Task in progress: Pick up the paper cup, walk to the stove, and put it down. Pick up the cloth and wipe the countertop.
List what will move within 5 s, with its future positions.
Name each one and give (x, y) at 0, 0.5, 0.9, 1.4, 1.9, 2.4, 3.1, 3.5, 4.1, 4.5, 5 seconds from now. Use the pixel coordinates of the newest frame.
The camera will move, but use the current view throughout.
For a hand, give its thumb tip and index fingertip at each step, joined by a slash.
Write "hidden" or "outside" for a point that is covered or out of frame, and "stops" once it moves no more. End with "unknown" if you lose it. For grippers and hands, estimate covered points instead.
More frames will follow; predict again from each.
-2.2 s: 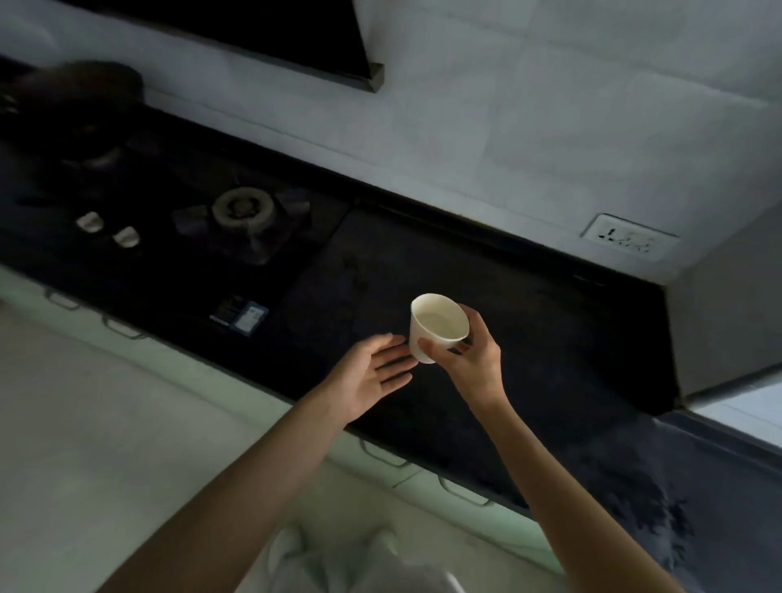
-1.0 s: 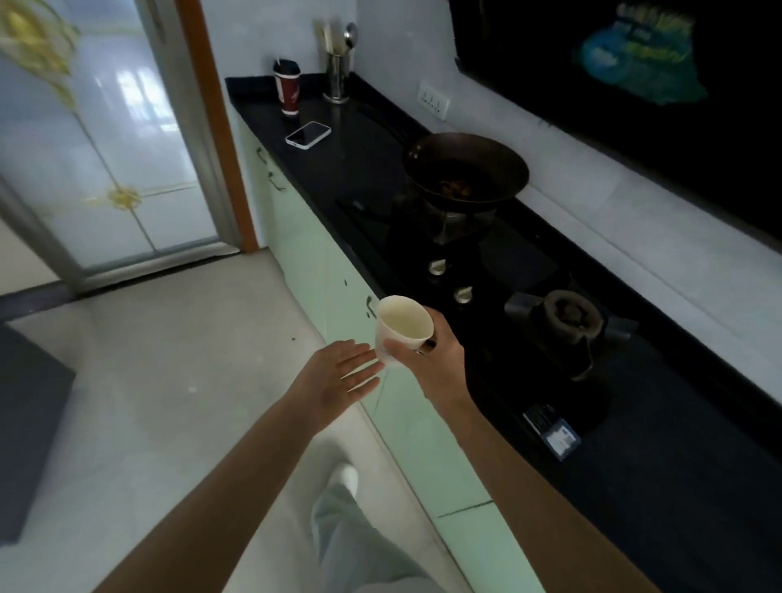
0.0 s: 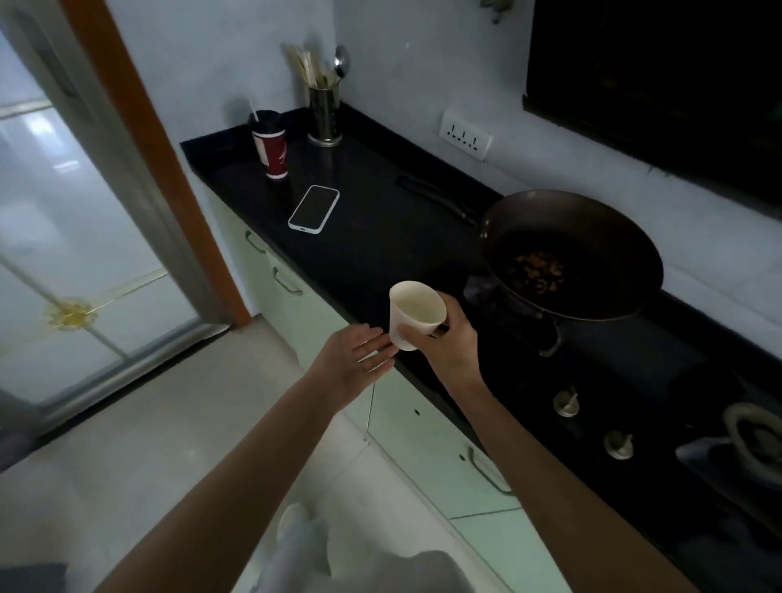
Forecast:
white paper cup: (415, 313) (388, 267) (392, 237) (391, 230) (388, 236) (387, 240) (383, 245) (383, 245) hidden hidden hidden
left hand: (370, 333)/(380, 331) (356, 277)/(369, 286) (363, 248)/(375, 255) (371, 240)/(380, 237) (367, 250)/(381, 245) (362, 252)/(379, 248) (349, 294)/(366, 286) (344, 408)/(357, 406) outside outside unknown
right hand: (401, 329)/(425, 294) (376, 277)/(406, 260) (381, 248)/(408, 233) (379, 237)/(408, 231) (375, 243)/(406, 242) (371, 255)/(411, 248) (391, 345)/(413, 344) (363, 512)/(389, 524) outside unknown

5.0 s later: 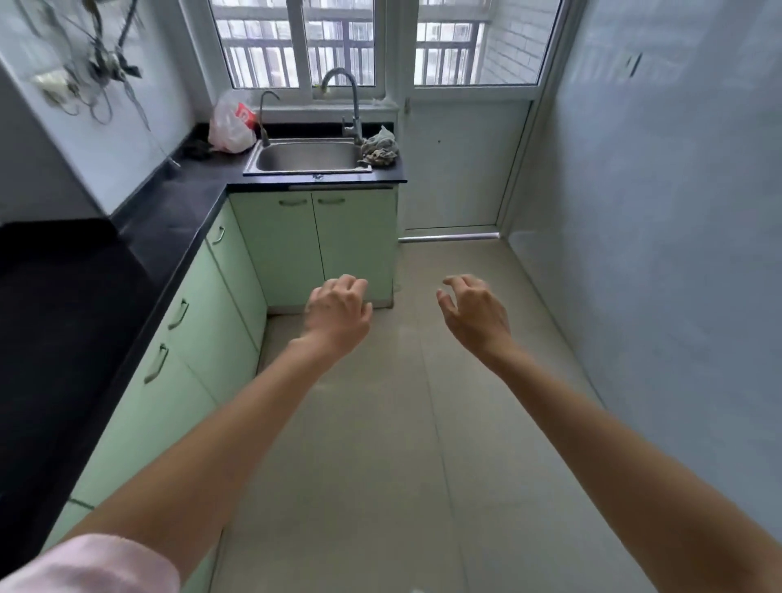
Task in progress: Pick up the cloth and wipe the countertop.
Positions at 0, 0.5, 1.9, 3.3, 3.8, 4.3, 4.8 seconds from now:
off-white cleaning cloth: (379, 146) (379, 146) (379, 146) (372, 142) (374, 141) (369, 115) (344, 128)
left hand: (367, 301)/(361, 285) (395, 234)/(389, 225) (406, 147)/(400, 147) (371, 146)/(365, 147) (369, 142)/(361, 144) (359, 138)/(351, 141) (332, 157)/(322, 156)
right hand: (442, 289)/(447, 282) (444, 232)/(448, 230) (433, 142)/(433, 146) (381, 151)/(369, 141) (381, 147)/(367, 141) (370, 121)/(359, 114) (341, 132)/(330, 128)

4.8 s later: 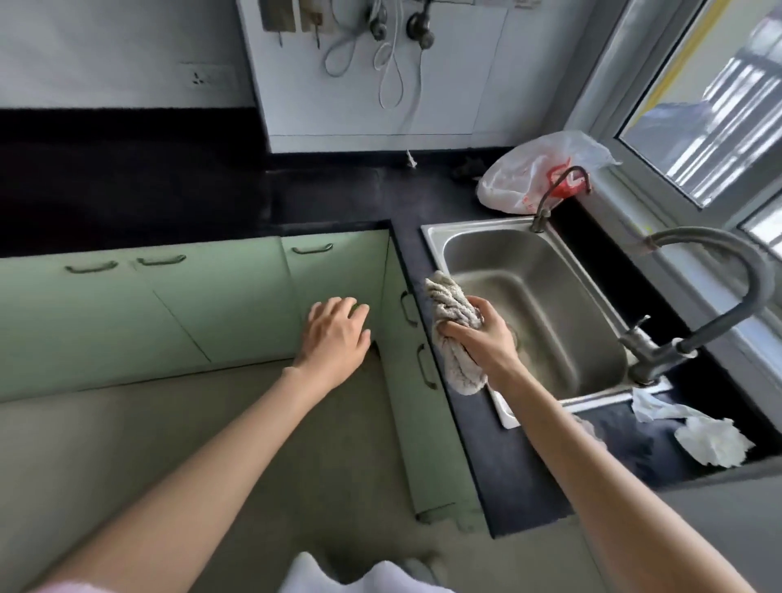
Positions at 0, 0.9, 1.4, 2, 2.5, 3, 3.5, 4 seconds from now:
off-white cleaning cloth: (456, 330) (220, 228) (229, 183) (213, 178) (174, 179) (209, 188) (236, 182) (247, 180)
left hand: (361, 334)/(358, 314) (124, 274)/(116, 259) (123, 215)/(113, 203) (116, 191)/(114, 178) (122, 234)/(122, 222) (125, 235)/(123, 222) (120, 226)/(121, 223) (122, 223)/(122, 223)
right hand: (438, 329)/(455, 302) (203, 228)/(219, 210) (222, 186)/(236, 170) (216, 192)/(233, 177) (178, 200)/(197, 188) (217, 213)/(231, 199) (241, 203)/(259, 195) (254, 203)/(266, 187)

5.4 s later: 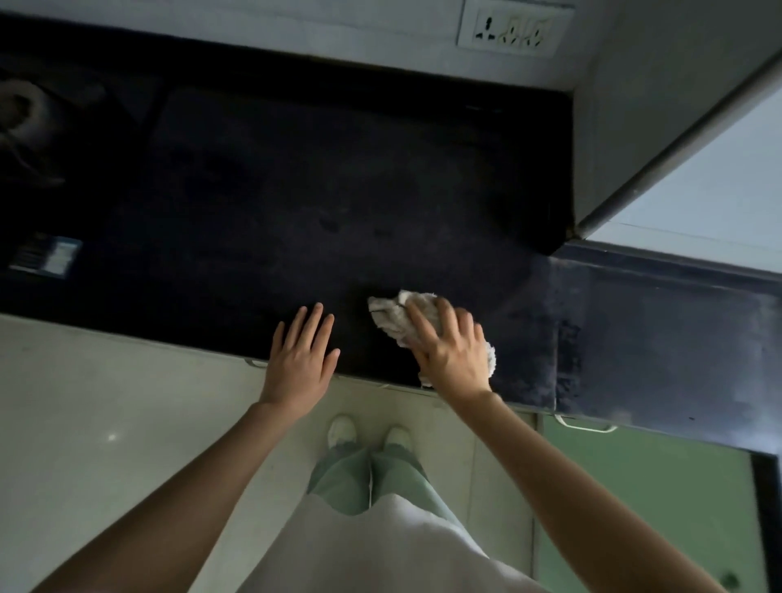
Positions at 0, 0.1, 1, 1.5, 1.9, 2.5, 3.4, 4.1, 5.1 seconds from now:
off-white cleaning cloth: (422, 326) (450, 285) (369, 291) (436, 238) (480, 219) (503, 173) (407, 149) (466, 141) (354, 171)
left hand: (336, 351)/(326, 328) (335, 351)/(327, 327) (333, 351)/(327, 328) (330, 351)/(326, 326) (349, 320)/(344, 300) (404, 269)/(393, 246) stops
right hand: (413, 340)/(412, 304) (445, 300)/(446, 264) (363, 301)/(366, 269) (422, 250)/(433, 224) (468, 227)/(488, 197) (493, 182)/(510, 148) (404, 161)/(405, 123) (460, 164)/(472, 122) (354, 184)/(340, 147)

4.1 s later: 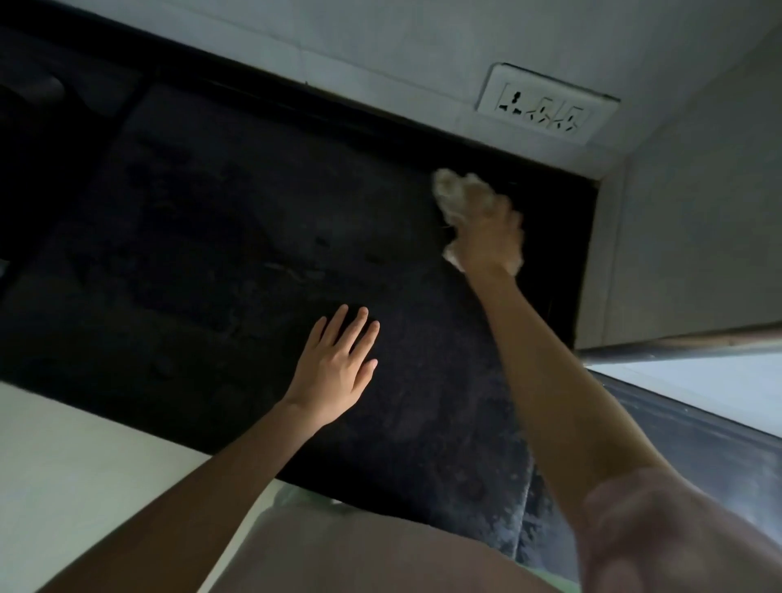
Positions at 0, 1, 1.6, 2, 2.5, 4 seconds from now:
off-white cleaning cloth: (470, 214) (336, 232) (400, 232) (373, 229) (302, 212) (339, 174)
left hand: (372, 359)/(369, 329) (372, 359)/(370, 330) (239, 309)/(233, 278) (216, 314)/(216, 286) stops
right hand: (459, 238)/(481, 194) (334, 246)/(324, 202) (382, 244)/(398, 209) (365, 250)/(372, 207) (305, 230)/(303, 183) (330, 184)/(339, 148)

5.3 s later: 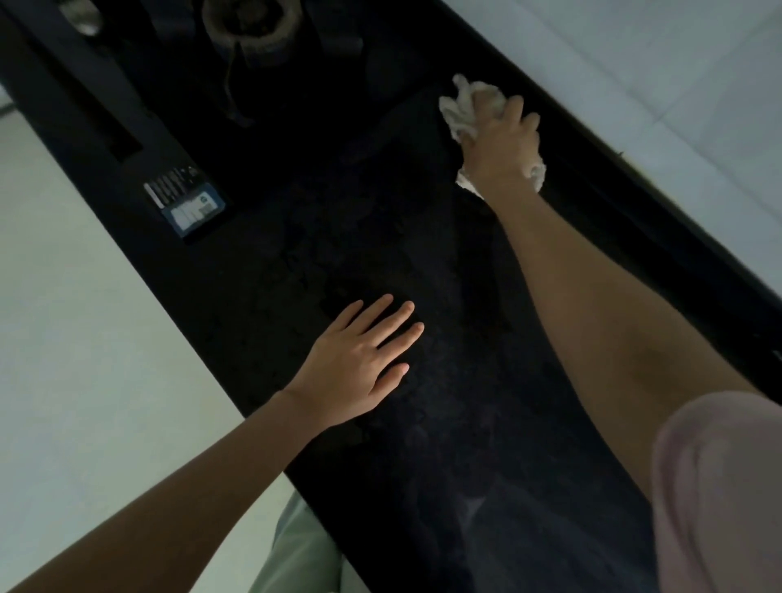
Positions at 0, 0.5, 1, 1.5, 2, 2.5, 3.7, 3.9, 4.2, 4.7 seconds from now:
off-white cleaning cloth: (485, 130) (470, 131) (513, 218) (396, 328) (351, 337) (344, 251) (337, 259) (395, 299) (429, 348) (451, 484)
left hand: (402, 362)/(413, 324) (404, 362)/(413, 326) (399, 363)/(404, 324) (263, 332)/(268, 291) (237, 314)/(250, 281) (238, 317)/(254, 284) (232, 314)/(249, 283) (235, 314)/(254, 280) stops
right hand: (467, 137)/(489, 95) (458, 138)/(477, 98) (501, 225)/(522, 183) (396, 357)/(394, 298) (339, 355)/(351, 306) (330, 268)/(344, 221) (320, 284)/(337, 238) (388, 319)/(414, 271) (406, 353)/(449, 320) (419, 483)/(480, 469)

